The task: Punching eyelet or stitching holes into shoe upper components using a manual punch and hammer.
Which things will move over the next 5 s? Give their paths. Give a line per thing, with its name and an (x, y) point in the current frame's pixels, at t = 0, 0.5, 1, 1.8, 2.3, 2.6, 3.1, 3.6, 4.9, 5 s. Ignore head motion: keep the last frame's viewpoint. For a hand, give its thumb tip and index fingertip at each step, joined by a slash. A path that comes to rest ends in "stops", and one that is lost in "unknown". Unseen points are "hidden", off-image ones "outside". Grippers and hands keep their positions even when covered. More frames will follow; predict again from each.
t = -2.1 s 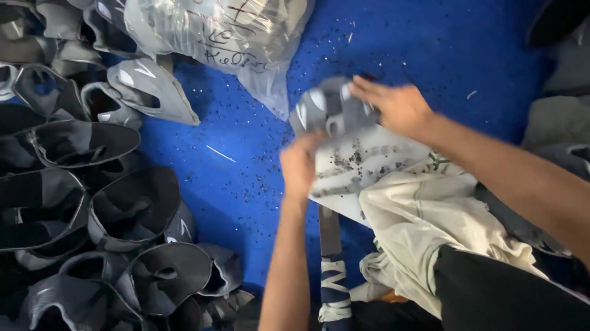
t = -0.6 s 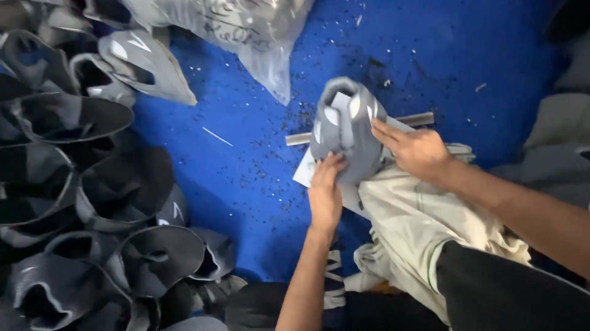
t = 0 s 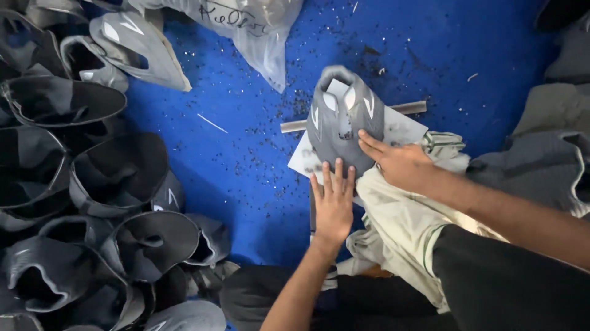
flat metal striking bar with wrapped handle: (324, 253) (327, 231) (274, 257) (298, 294) (310, 190) (338, 180) (297, 256) (252, 212) (306, 194) (260, 242)
small metal hole punch: hidden (354, 115) (352, 122) (352, 104) (352, 93) (348, 123) (349, 89) (352, 76) (336, 104) (333, 107)
left hand: (346, 194)/(351, 168) (340, 267)/(311, 235) (352, 287)/(311, 257) (344, 245)/(313, 241) (345, 214)/(323, 212) (349, 199)/(329, 198) (342, 202)/(320, 202) (337, 210)/(303, 206) (338, 214)/(318, 213) (334, 223)/(313, 224)
right hand: (385, 167)/(363, 142) (352, 118)/(349, 118) (354, 128)/(348, 127) (351, 115)/(346, 119) (350, 97)/(346, 100) (353, 121)/(334, 114) (349, 100)/(340, 100) (347, 77)/(344, 79) (329, 111)/(324, 112) (330, 107)/(325, 110)

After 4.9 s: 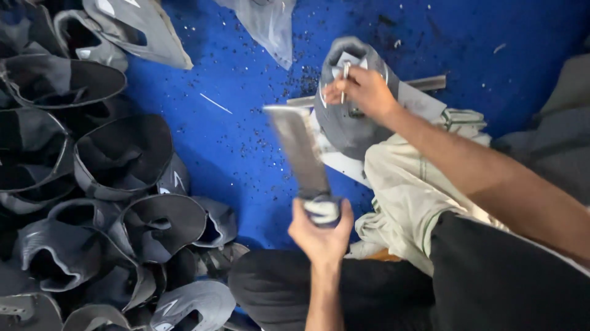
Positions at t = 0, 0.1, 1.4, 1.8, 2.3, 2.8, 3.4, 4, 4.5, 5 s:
grey shoe upper: (356, 99) (356, 99) (356, 99) (356, 99) (356, 99) (361, 92) outside stops
grey shoe upper: hidden hidden hidden hidden hidden hidden outside (372, 84) (353, 103) (353, 100)
flat metal striking bar with wrapped handle: (312, 179) (262, 231) (297, 238) (273, 172) (318, 184) (332, 226) stops
small metal hole punch: (345, 81) (342, 84) (339, 75) (342, 49) (358, 57) (393, 57) (574, 22) hidden hidden (391, 101)
left hand: (345, 200)/(324, 198) (341, 210)/(319, 211) (334, 184)/(313, 185) (330, 197)/(303, 194) (344, 207)/(323, 199) (334, 95)/(318, 89) (338, 178)/(309, 163) (322, 111)/(317, 98) (324, 147)/(341, 126) (357, 184)/(360, 158)
right hand: (337, 89)/(333, 90) (339, 85)/(333, 87) (341, 81)/(331, 80) (339, 44)/(334, 51) (360, 54)/(353, 52) (390, 60)/(388, 53) outside/(576, 6) (402, 104)/(419, 41) (399, 110)/(368, 82) (389, 121)/(380, 105)

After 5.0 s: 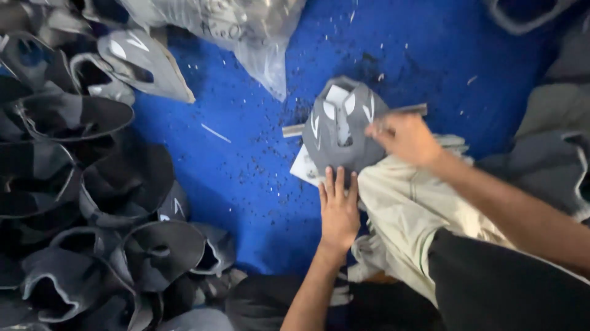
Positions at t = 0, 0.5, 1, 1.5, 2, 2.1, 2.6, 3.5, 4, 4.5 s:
flat metal striking bar with wrapped handle: (339, 280) (332, 257) (304, 296) (287, 225) (325, 188) (306, 196) (323, 185) (290, 289) (295, 209) (320, 197)
small metal hole punch: (379, 127) (352, 127) (350, 144) (352, 116) (352, 112) (355, 99) (350, 104) (352, 86) (337, 106) (327, 148)
left hand: (352, 205)/(354, 180) (353, 284)/(324, 253) (337, 242)/(316, 232) (341, 246)/(309, 238) (354, 218)/(335, 213) (347, 224)/(326, 218) (351, 206)/(330, 200) (344, 225)/(316, 224) (331, 226)/(311, 224) (338, 216)/(322, 212)
right hand: (378, 144)/(369, 131) (349, 131)/(347, 131) (353, 146)/(339, 142) (347, 118)/(344, 121) (352, 112)/(347, 114) (349, 104)/(342, 108) (346, 109)/(344, 111) (348, 90)/(346, 91) (332, 112)/(328, 113) (338, 146)/(327, 146)

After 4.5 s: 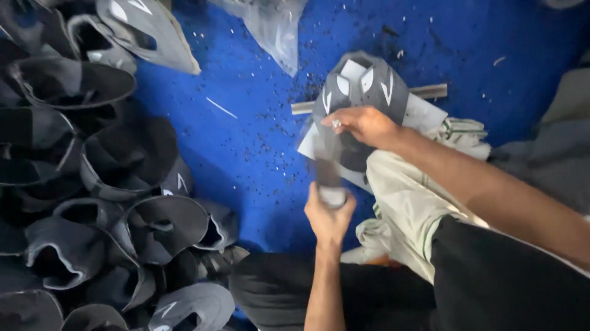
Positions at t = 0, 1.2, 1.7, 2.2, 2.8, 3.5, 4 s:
grey shoe upper: hidden hidden hidden hidden hidden (400, 73) (354, 137)
flat metal striking bar with wrapped handle: (328, 175) (326, 162) (329, 149) (326, 147) (337, 229) stops
small metal hole punch: (336, 124) (341, 80) (338, 82) (335, 84) (409, 66) (464, 88) hidden
left hand: (347, 196)/(330, 191) (349, 184)/(331, 180) (347, 177)/(331, 172) (345, 169)/(326, 157) (332, 116)/(307, 112) (312, 170)/(284, 154) (325, 133)/(321, 120)
right hand: (348, 122)/(337, 122) (343, 85)/(336, 88) (339, 88)/(331, 85) (343, 82)/(336, 76) (408, 71)/(400, 59) (470, 90)/(460, 87) (391, 138)/(374, 100)

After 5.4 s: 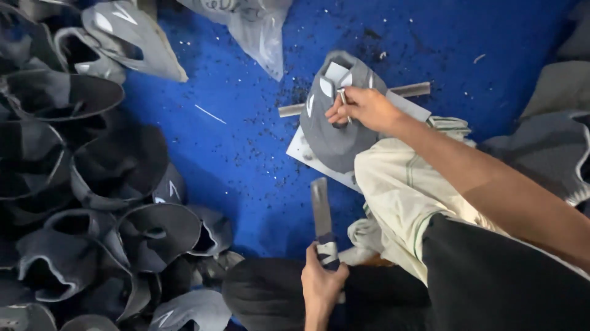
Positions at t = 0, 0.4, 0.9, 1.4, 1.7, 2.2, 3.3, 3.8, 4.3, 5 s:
flat metal striking bar with wrapped handle: (324, 234) (263, 300) (293, 194) (324, 172) (284, 276) (267, 274) (293, 192) (308, 181) (282, 264) (310, 161)
small metal hole punch: (346, 105) (342, 112) (346, 92) (351, 90) (343, 82) (345, 75) (336, 80) (321, 123) (319, 100) (321, 96)
left hand: (344, 258)/(316, 237) (324, 245)/(291, 232) (330, 214)/(309, 205) (347, 196)/(328, 191) (329, 207)/(303, 204) (327, 211)/(295, 210) (325, 205)/(306, 206) (325, 196)/(305, 191) (313, 205)/(293, 209) (328, 183)/(311, 178)
right hand: (341, 107)/(338, 108) (345, 118)/(333, 114) (342, 86)/(338, 92) (349, 97)/(339, 96) (340, 89)/(336, 92) (339, 76)/(334, 80) (334, 75)/(332, 74) (322, 123)/(316, 121) (321, 107)/(315, 105) (326, 98)/(314, 95)

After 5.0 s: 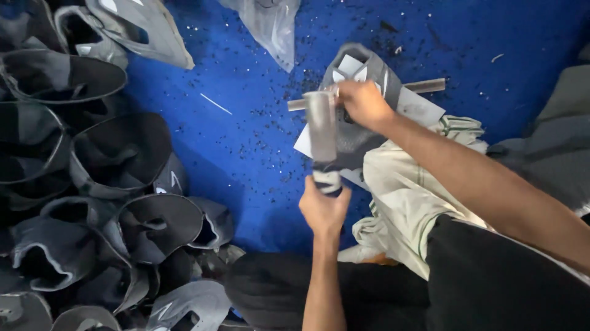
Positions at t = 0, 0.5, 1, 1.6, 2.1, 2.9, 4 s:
grey shoe upper: hidden hidden hidden outside outside (349, 141) (356, 100)
flat metal striking bar with wrapped handle: (324, 158) (330, 148) (286, 235) (357, 240) stops
small metal hole punch: (336, 92) (333, 81) (331, 70) (479, 62) outside hidden (397, 88)
left hand: (341, 181)/(324, 175) (341, 176)/(321, 168) (328, 174)/(312, 167) (307, 160)/(287, 151) (219, 160)/(226, 147) (320, 130)/(317, 121) (359, 208)/(345, 181)
right hand: (340, 94)/(328, 90) (342, 90)/(332, 82) (338, 71)/(328, 69) (460, 67)/(454, 62) outside (376, 133)/(385, 91) (391, 106)/(382, 102)

